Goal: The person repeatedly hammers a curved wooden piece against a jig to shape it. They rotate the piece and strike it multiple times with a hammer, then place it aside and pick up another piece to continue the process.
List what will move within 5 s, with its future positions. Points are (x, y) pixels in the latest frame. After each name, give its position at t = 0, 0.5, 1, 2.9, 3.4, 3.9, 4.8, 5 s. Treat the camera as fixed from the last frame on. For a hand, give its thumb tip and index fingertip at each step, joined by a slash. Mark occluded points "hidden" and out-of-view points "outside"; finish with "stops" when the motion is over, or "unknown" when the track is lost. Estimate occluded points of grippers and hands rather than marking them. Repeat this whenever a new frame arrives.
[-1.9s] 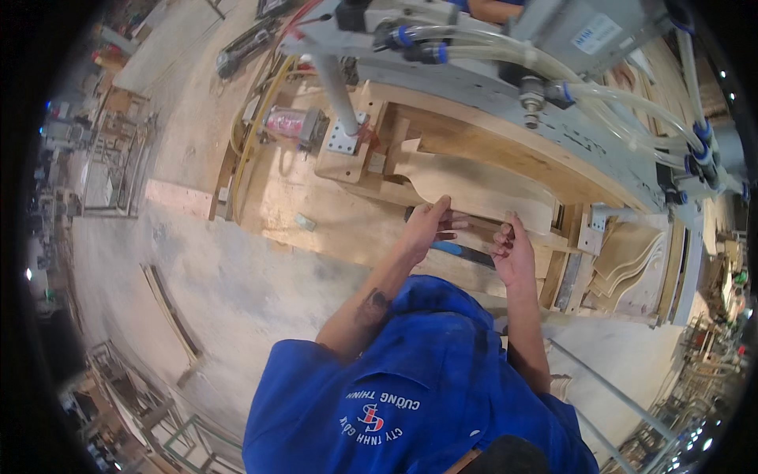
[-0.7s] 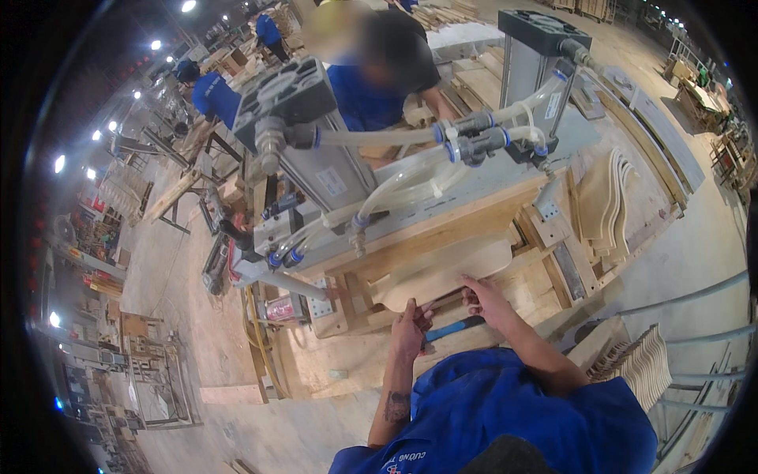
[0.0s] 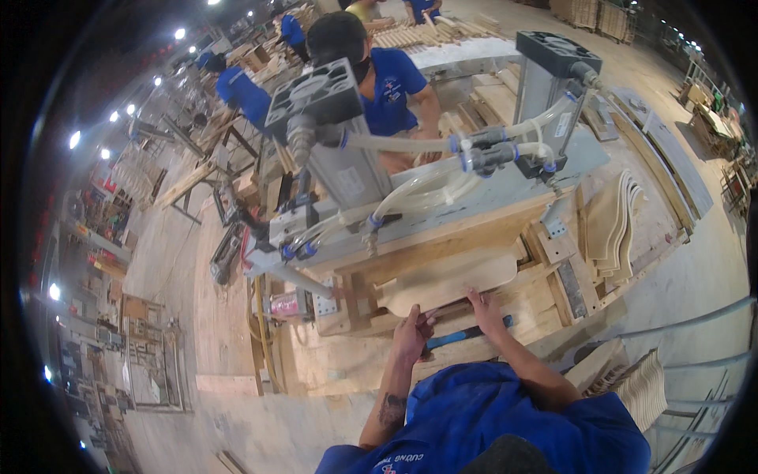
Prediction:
curved plywood backrest panel: (450, 280) (449, 281) (449, 280) (443, 267) (440, 265) (450, 280) stops
blue-handled mallet: (450, 338) (450, 338) (450, 338) (450, 338) (450, 338) (448, 337) (507, 251) (478, 288)
right hand: (469, 288)/(470, 300) (474, 286)/(464, 296) (469, 288)/(464, 297) (478, 271)/(478, 277) (484, 270)/(483, 279) (462, 341)/(457, 326) (481, 298)/(486, 288) (492, 319)/(498, 312)

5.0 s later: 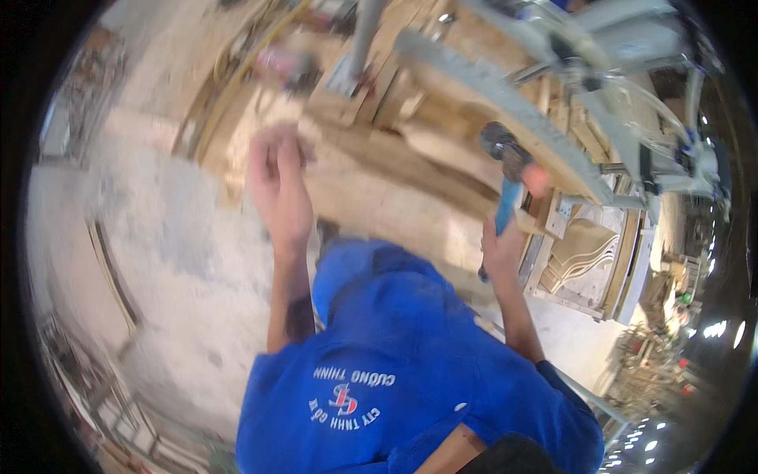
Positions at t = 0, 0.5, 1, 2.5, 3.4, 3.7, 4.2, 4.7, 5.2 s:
blue-handled mallet: (509, 193) (551, 298) (545, 261) (441, 235) (425, 222) stops
left hand: (288, 143)/(295, 133) (385, 136)/(395, 131) (444, 147)/(456, 146) (415, 171)/(426, 161) (412, 70)/(419, 45) outside outside outside (531, 203)/(549, 195)
right hand: (492, 228)/(498, 226) (522, 266)/(520, 267) (539, 261)/(532, 261) (440, 252)/(449, 241) (430, 239)/(440, 219) stops

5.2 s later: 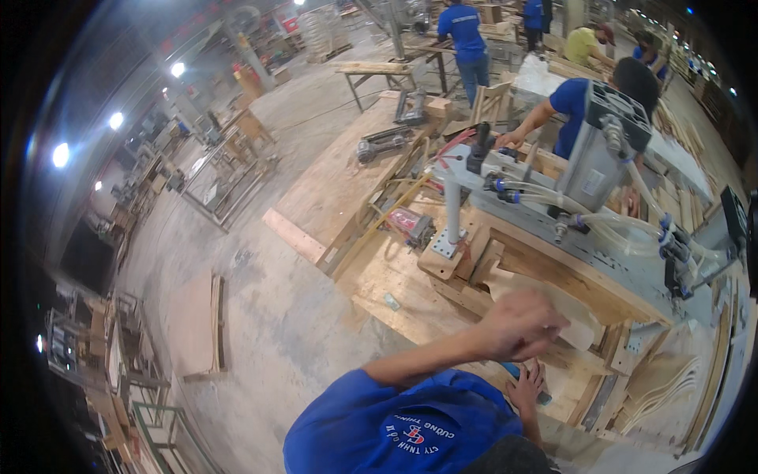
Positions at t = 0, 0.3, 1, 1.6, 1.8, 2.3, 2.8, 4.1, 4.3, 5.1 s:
curved plywood backrest panel: hidden hidden hidden (664, 401) (659, 405) (665, 401) hidden (527, 377) (519, 367) (522, 344)
left hand: (546, 332)/(557, 323) (498, 365)/(504, 355) (496, 347)/(494, 348) (498, 350)/(496, 347) (491, 352)/(487, 348) (453, 378)/(449, 377) (489, 361)/(495, 352) (466, 344)/(471, 334) (460, 335)/(462, 327) (459, 335)/(455, 334)
right hand: (506, 382)/(520, 362) (506, 386)/(520, 366) (620, 403)/(627, 400) (671, 391)/(672, 394) (673, 391)/(676, 393) (679, 389)/(680, 395) unknown

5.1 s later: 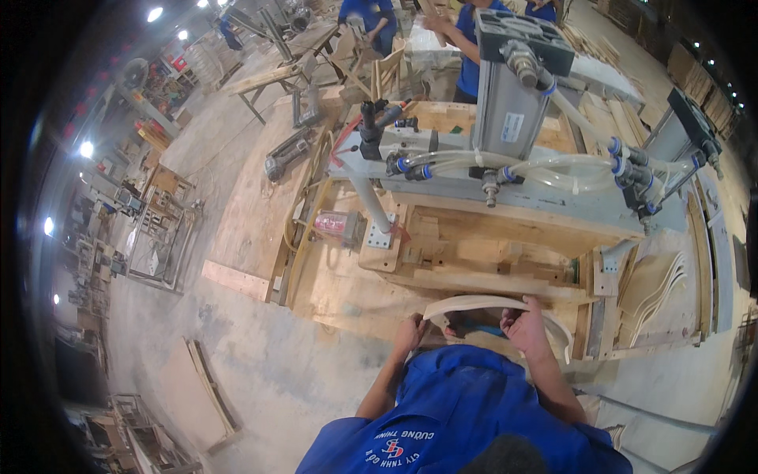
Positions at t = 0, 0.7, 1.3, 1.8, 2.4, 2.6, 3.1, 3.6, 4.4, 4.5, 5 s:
curved plywood backrest panel: (495, 303) (501, 318) (472, 311) (502, 277) (506, 259) (504, 257) (506, 255) (503, 262) (491, 263) (486, 259) (482, 257)
left hand: (429, 316)/(425, 316) (449, 346)/(448, 341) (469, 330)/(484, 323) (458, 292)/(459, 282) (450, 260)/(456, 259) (445, 258)/(450, 255) (447, 255)/(451, 255) (453, 268)/(452, 265) (464, 267)/(471, 274) (469, 268)/(477, 277) (477, 268)/(488, 273)
right hand: (526, 295)/(510, 301) (519, 316)/(507, 321) (544, 325)/(526, 319) (548, 287)/(540, 278) (537, 267)/(533, 255) (534, 267)/(530, 255) (533, 263)/(526, 255) (533, 272)/(526, 264) (531, 277)/(529, 282) (532, 276)/(531, 281) (537, 274)/(537, 279)

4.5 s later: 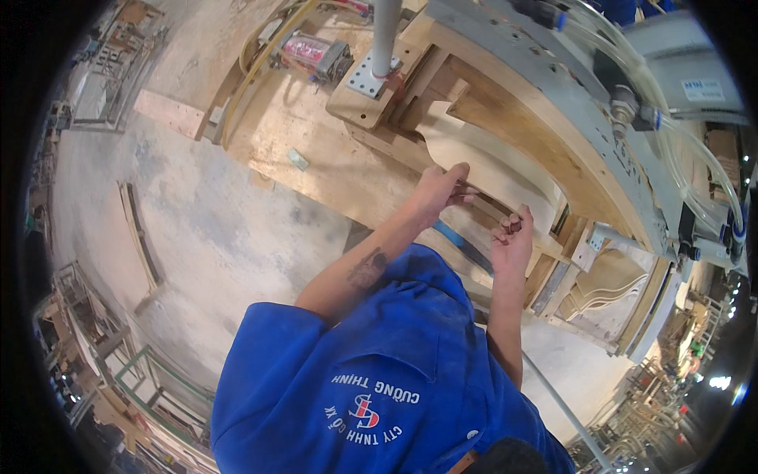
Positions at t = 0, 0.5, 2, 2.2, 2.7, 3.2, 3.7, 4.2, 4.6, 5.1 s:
blue-handled mallet: (451, 236) (451, 236) (451, 236) (451, 236) (451, 236) (446, 232) (569, 275) (560, 236) (577, 313) (536, 273)
left hand: (464, 163)/(467, 176) (477, 168)/(484, 179) stops
right hand: (528, 207)/(523, 212) (534, 208)/(529, 213) (535, 202)/(527, 202) (537, 201)/(527, 202) (533, 201)/(522, 202) (468, 226)/(478, 217) (521, 262)/(515, 243) (533, 259)/(539, 254) (546, 291)/(552, 287) (515, 289)/(519, 284)

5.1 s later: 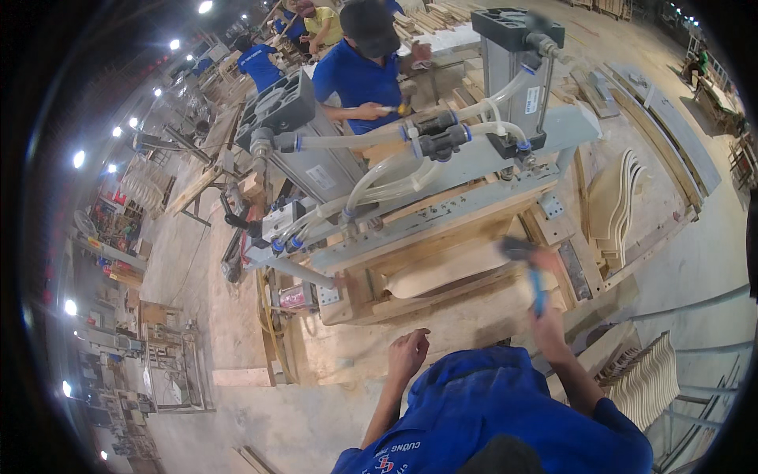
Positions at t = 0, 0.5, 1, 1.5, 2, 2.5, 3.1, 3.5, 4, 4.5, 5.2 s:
blue-handled mallet: (537, 284) (569, 272) (490, 274) (541, 282) (450, 325) (455, 321) stops
left hand: (424, 340)/(426, 333) (430, 349)/(432, 341) (412, 355)/(413, 348) (419, 354)/(422, 348) (340, 332)/(343, 324) (242, 266)/(213, 261) (224, 195)/(214, 176) (374, 323)/(376, 307) (450, 321)/(448, 320) (481, 468)/(523, 442) (503, 328)/(498, 321)
right hand: (537, 309)/(539, 303) (544, 291)/(549, 286) (510, 300)/(517, 297) (532, 309)/(540, 296) (470, 322)/(458, 308) (473, 326)/(461, 309) (463, 330)/(459, 310) (472, 330)/(465, 306) (477, 329)/(469, 307) (474, 332)/(463, 308) (519, 280)/(518, 271)

